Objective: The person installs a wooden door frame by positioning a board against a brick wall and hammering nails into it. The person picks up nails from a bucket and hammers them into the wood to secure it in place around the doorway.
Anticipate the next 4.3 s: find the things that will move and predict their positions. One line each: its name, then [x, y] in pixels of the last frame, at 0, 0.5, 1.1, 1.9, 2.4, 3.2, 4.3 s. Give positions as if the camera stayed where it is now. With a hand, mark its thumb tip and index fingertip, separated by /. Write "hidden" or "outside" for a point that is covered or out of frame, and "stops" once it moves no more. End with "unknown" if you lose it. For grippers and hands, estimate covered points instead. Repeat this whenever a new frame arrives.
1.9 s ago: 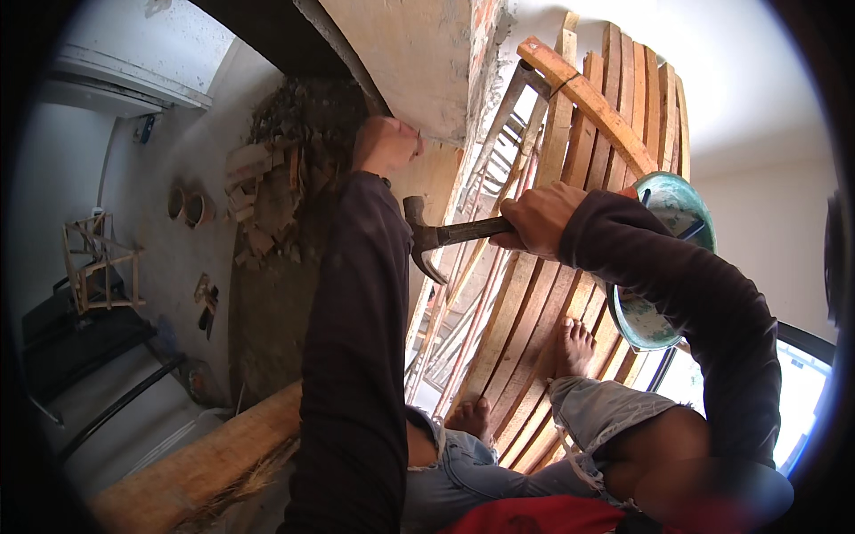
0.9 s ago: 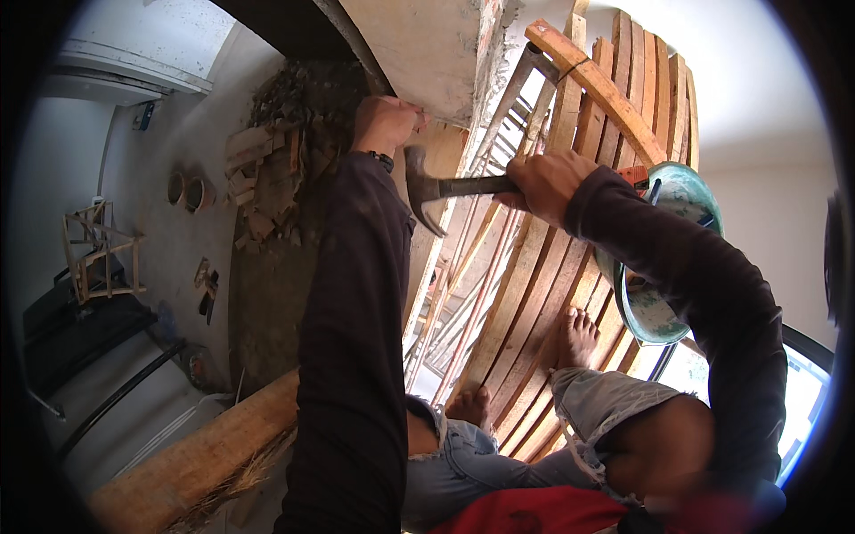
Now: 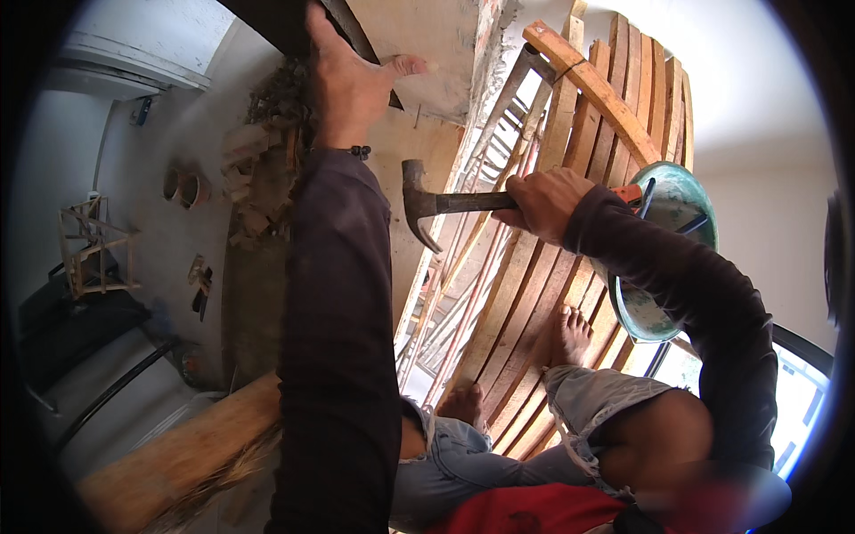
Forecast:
claw hammer with orange and black handle: [490, 202] [478, 203] [480, 205] [487, 184] [490, 165] [477, 210] [477, 194]
right hand: [502, 215]/[526, 200] [487, 216]/[513, 202] [491, 217]/[516, 201] [493, 196]/[518, 188] [496, 178]/[525, 165] [490, 209]/[511, 195] [489, 198]/[516, 184]

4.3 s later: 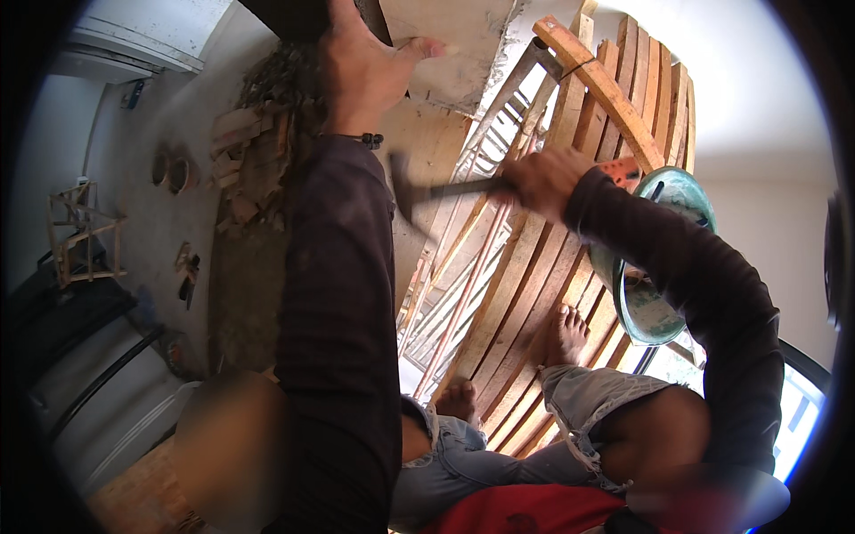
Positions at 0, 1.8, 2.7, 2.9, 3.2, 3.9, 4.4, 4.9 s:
claw hammer with orange and black handle: [481, 187] [555, 207] [514, 220] [520, 221] [635, 204] [789, 316] [779, 308] [771, 271]
left hand: [438, 39]/outside [376, 102]/[346, 98] [378, 114]/[361, 129] [374, 112]/[359, 129] [440, 112]/[431, 116] [630, 214]/[620, 210] [639, 222]/[632, 218] [683, 220]/[667, 203]
right hand: [494, 192]/[522, 178] [552, 226]/[544, 248] [505, 206]/[503, 237] [511, 206]/[513, 237] [621, 227]/[620, 245] [771, 318]/[761, 316] [760, 313]/[755, 307] [756, 276]/[748, 269]

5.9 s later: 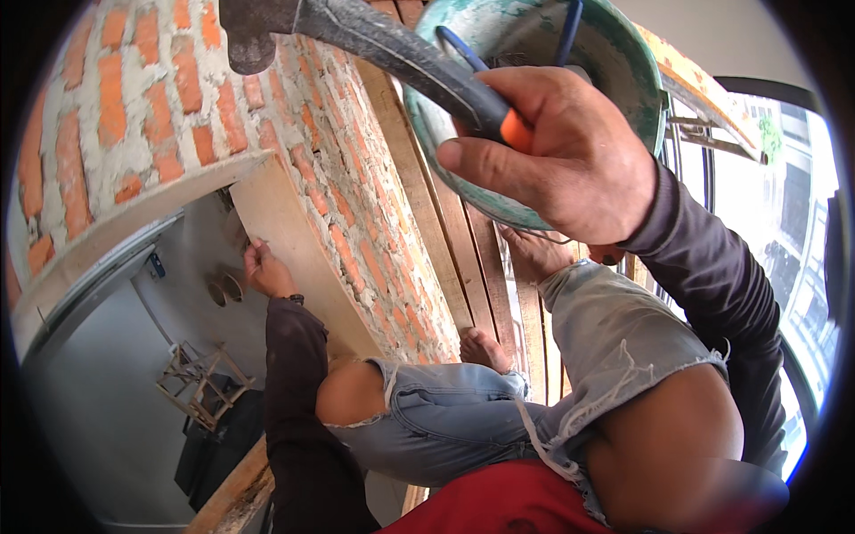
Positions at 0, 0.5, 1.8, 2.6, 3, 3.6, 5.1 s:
claw hammer with orange and black handle: [461, 93] [558, 107] [315, 229] [313, 226] [318, 222] [322, 225] [328, 209]
small metal nail: [258, 248] [257, 240] [280, 217] [284, 215] [282, 210] hidden hidden
left hand: [255, 239]/[261, 241] [254, 231]/[260, 232] [280, 214]/[277, 217] [285, 219]/[274, 220] [285, 242]/[263, 250] stops
right hand: [452, 164]/[476, 145] [544, 173]/[560, 158] [325, 246]/[339, 232] [323, 245]/[334, 228] [327, 238]/[342, 224] [325, 249]/[336, 234] [328, 224]/[351, 213]

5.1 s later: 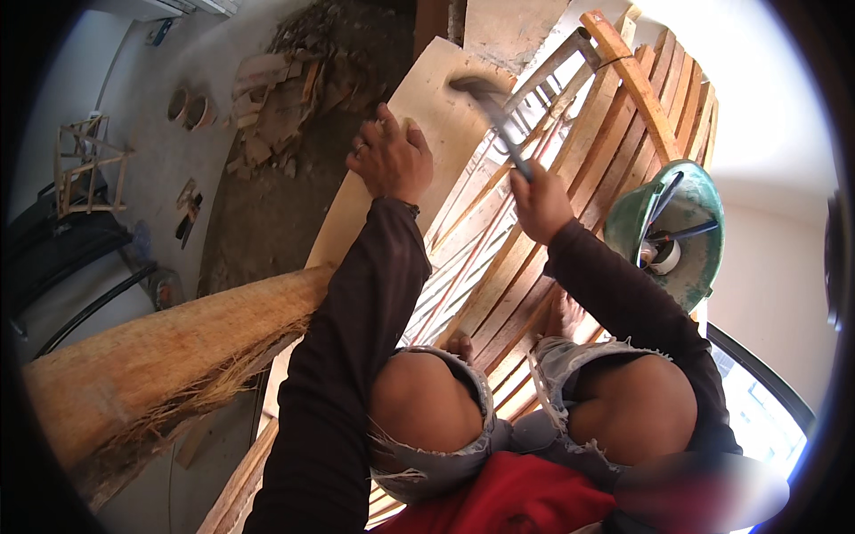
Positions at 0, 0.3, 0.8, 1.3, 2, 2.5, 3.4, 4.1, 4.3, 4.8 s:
claw hammer with orange and black handle: [517, 158] [529, 149] [520, 150] [764, 249] [759, 334] [763, 308] [589, 165] [440, 294] [380, 324] [337, 319]
right hand: [511, 166]/[520, 178] [508, 166]/[517, 179] [515, 167]/[524, 190] [761, 265]/[736, 262] [755, 326]/[745, 321] [756, 302]/[745, 300] [599, 209]/[609, 208] [478, 303]/[473, 280] [406, 334]/[399, 316] [357, 324]/[355, 308]

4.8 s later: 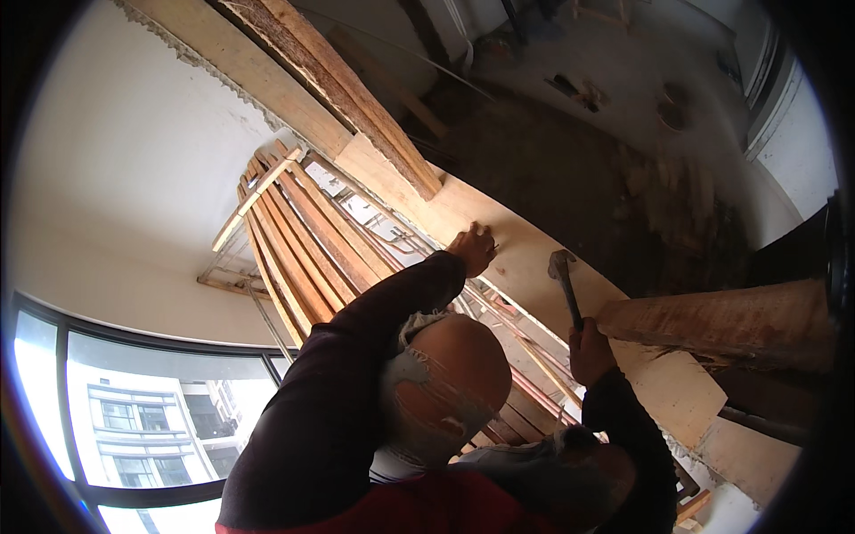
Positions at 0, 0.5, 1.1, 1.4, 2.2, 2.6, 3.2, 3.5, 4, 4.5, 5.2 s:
claw hammer with orange and black handle: [574, 311] [591, 324] [536, 176] [444, 121] [449, 115] [449, 116] [439, 133] [409, 128] [399, 133] [395, 126] [392, 132]
small metal nail: hidden [408, 210] [387, 153] [379, 157] [357, 166] [343, 201] [374, 151] stops
left hand: [492, 250]/[487, 243] [409, 207]/[411, 218] [386, 154]/[385, 154] [381, 154]/[380, 150] [356, 170]/[360, 172] [342, 201]/[344, 204] [371, 154]/[372, 151] [369, 154]/[369, 154] [371, 155]/[369, 155] [369, 157]/[367, 152] [379, 162]/[375, 173]
right hand: [572, 331]/[580, 328] [587, 345]/[594, 349] [510, 136]/[519, 143] [440, 119]/[452, 118] [442, 110]/[453, 111] [445, 117]/[455, 114] [434, 137]/[444, 131] [404, 136]/[413, 129] [392, 141]/[406, 135] [388, 136]/[400, 132] [385, 143]/[394, 138]

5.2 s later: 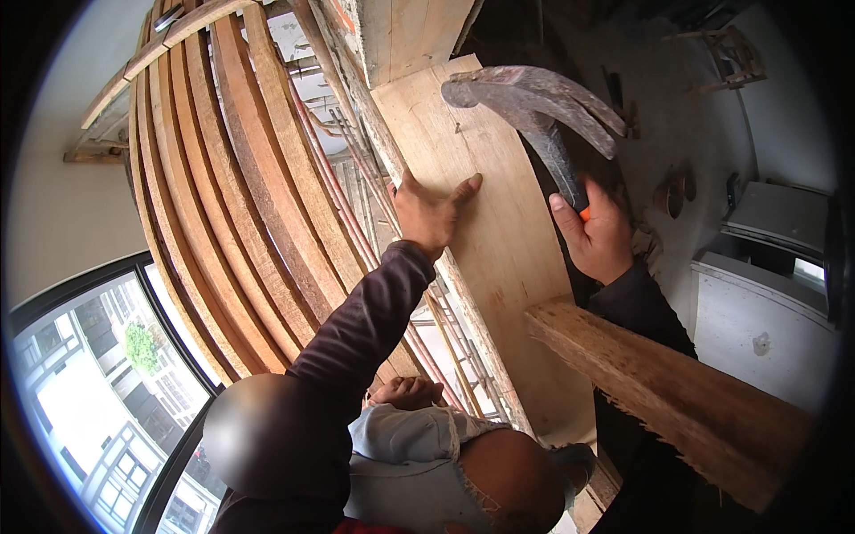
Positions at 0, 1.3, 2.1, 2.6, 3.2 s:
claw hammer with orange and black handle: [572, 187] [603, 198] [573, 192] [573, 182] [587, 178]
left hand: [484, 181]/[445, 168] [452, 127]/[444, 114] [442, 129]/[444, 125] [438, 134]/[445, 127] [546, 226]/[536, 172]
right hand: [549, 198]/[559, 187] [586, 208]/[600, 217] [554, 207]/[566, 197] [555, 194]/[566, 182] [572, 202]/[568, 196]

